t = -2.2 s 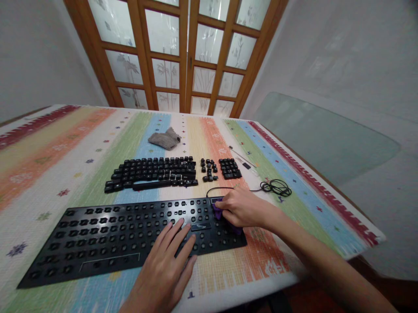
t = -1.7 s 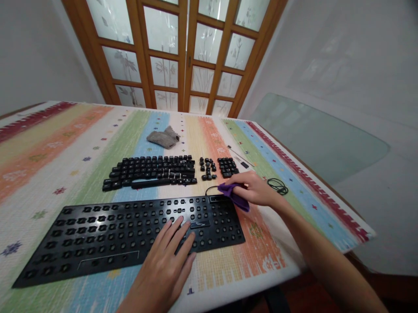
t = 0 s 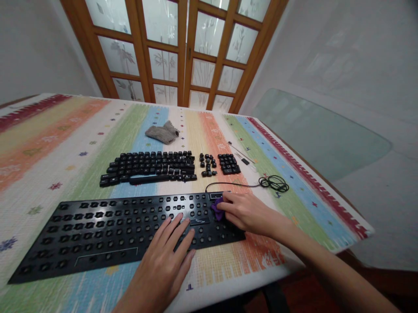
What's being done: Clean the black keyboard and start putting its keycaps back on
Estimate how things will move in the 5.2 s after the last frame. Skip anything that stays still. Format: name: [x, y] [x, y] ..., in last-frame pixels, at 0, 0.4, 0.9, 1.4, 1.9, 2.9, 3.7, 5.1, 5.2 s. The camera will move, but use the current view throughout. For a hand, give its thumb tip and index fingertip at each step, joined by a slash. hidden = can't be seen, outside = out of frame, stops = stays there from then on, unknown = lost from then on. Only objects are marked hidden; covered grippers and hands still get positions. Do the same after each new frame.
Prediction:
purple cleaning cloth: [217, 209] [239, 197] [221, 208] [221, 208] [223, 213] [217, 219] [220, 227] [241, 201] [227, 205]
right hand: [225, 212]/[220, 212] [241, 192]/[235, 188] [229, 211]/[223, 212] [228, 216]/[230, 221] [233, 219]/[235, 227] [224, 226]/[229, 231] [229, 227]/[230, 234] [245, 200]/[236, 197] [240, 212]/[229, 207]

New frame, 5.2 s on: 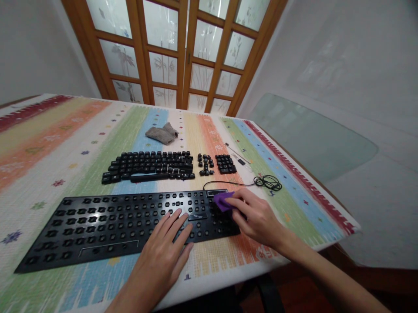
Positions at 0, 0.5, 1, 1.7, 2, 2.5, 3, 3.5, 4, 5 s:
purple cleaning cloth: [223, 201] [220, 211] [230, 209] [222, 219] [223, 220] [224, 221] [239, 217] [225, 217] [228, 216] [232, 220]
right hand: [235, 207]/[225, 203] [227, 213]/[221, 215] [235, 205]/[228, 208] [223, 226]/[230, 230] [227, 222]/[233, 232] [234, 224]/[226, 225] [237, 204]/[234, 211] [235, 223]/[225, 222] [238, 219]/[228, 218] [242, 225]/[233, 228]

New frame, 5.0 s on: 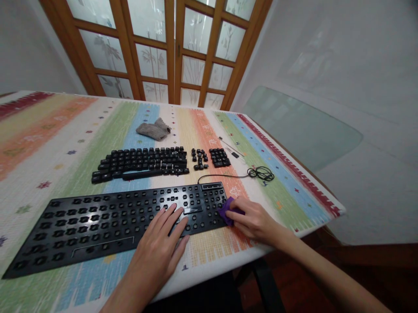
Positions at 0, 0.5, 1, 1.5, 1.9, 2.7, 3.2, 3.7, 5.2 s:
purple cleaning cloth: [227, 211] [228, 209] [237, 197] [224, 210] [231, 198] [214, 200] [210, 195] [212, 193] [231, 185]
right hand: [236, 215]/[227, 218] [227, 215]/[232, 224] [239, 191]/[228, 190] [234, 216]/[226, 219] [237, 194]/[229, 194] [218, 201]/[216, 206] [220, 199]/[212, 200] [219, 192]/[217, 197] [229, 175]/[224, 180]

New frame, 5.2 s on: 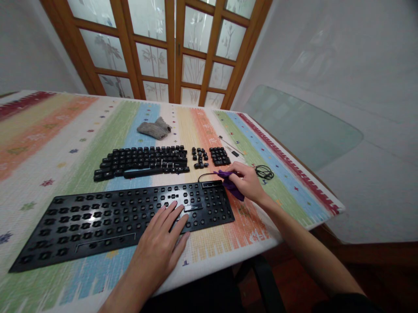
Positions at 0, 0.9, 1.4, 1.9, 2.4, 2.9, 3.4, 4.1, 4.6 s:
purple cleaning cloth: [231, 183] [220, 194] [220, 197] [230, 203] [226, 207] [226, 207] [228, 205] [232, 211] [229, 216]
right hand: [229, 174]/[224, 178] [224, 194]/[225, 203] [230, 198]/[223, 201] [227, 196]/[229, 207] [225, 205]/[227, 211] [225, 204]/[230, 202] [231, 202]/[232, 198] [230, 202]/[233, 203] [229, 216]/[233, 211]

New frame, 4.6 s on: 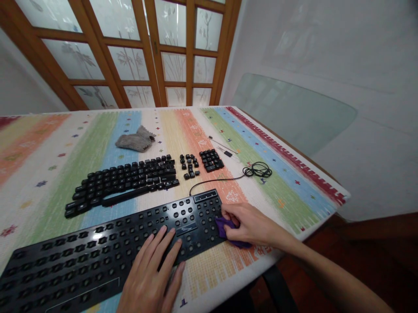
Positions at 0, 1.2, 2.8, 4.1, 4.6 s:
purple cleaning cloth: [229, 230] [244, 212] [201, 178] [83, 159] [73, 158]
black keyboard base: [119, 254] [119, 254] [189, 229] [182, 234] [187, 232]
left hand: [176, 264]/[181, 242] [175, 269]/[178, 243] [107, 247]/[103, 230] [73, 148]/[71, 149] [92, 174]/[94, 175]
right hand: [229, 229]/[233, 224] [250, 207]/[251, 205] [216, 174]/[213, 173] [197, 193]/[194, 196] [206, 261]/[175, 213]

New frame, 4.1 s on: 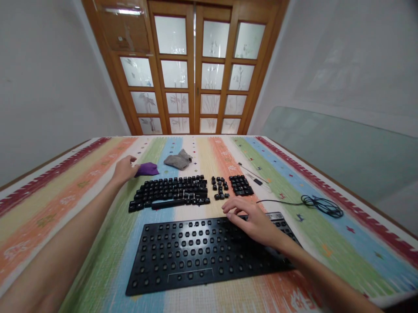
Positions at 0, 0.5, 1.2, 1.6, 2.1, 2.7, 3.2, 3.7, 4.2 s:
black keyboard base: [212, 250] [214, 249] [212, 239] [211, 238] [214, 232] stops
black keycap: [147, 183] [146, 182] [148, 182] [144, 178] [147, 217] [148, 219] stops
left hand: [142, 161]/[139, 162] [149, 181]/[147, 182] [149, 182]/[149, 183] [144, 179]/[143, 178] [143, 218]/[148, 217] [144, 221]/[150, 219] stops
right hand: [229, 213]/[225, 216] [233, 289]/[206, 228] [229, 278]/[204, 224] [229, 277]/[202, 224] [240, 230]/[228, 204] [253, 205]/[249, 198] [250, 203]/[246, 201] [250, 205]/[245, 203] [249, 207]/[246, 206]

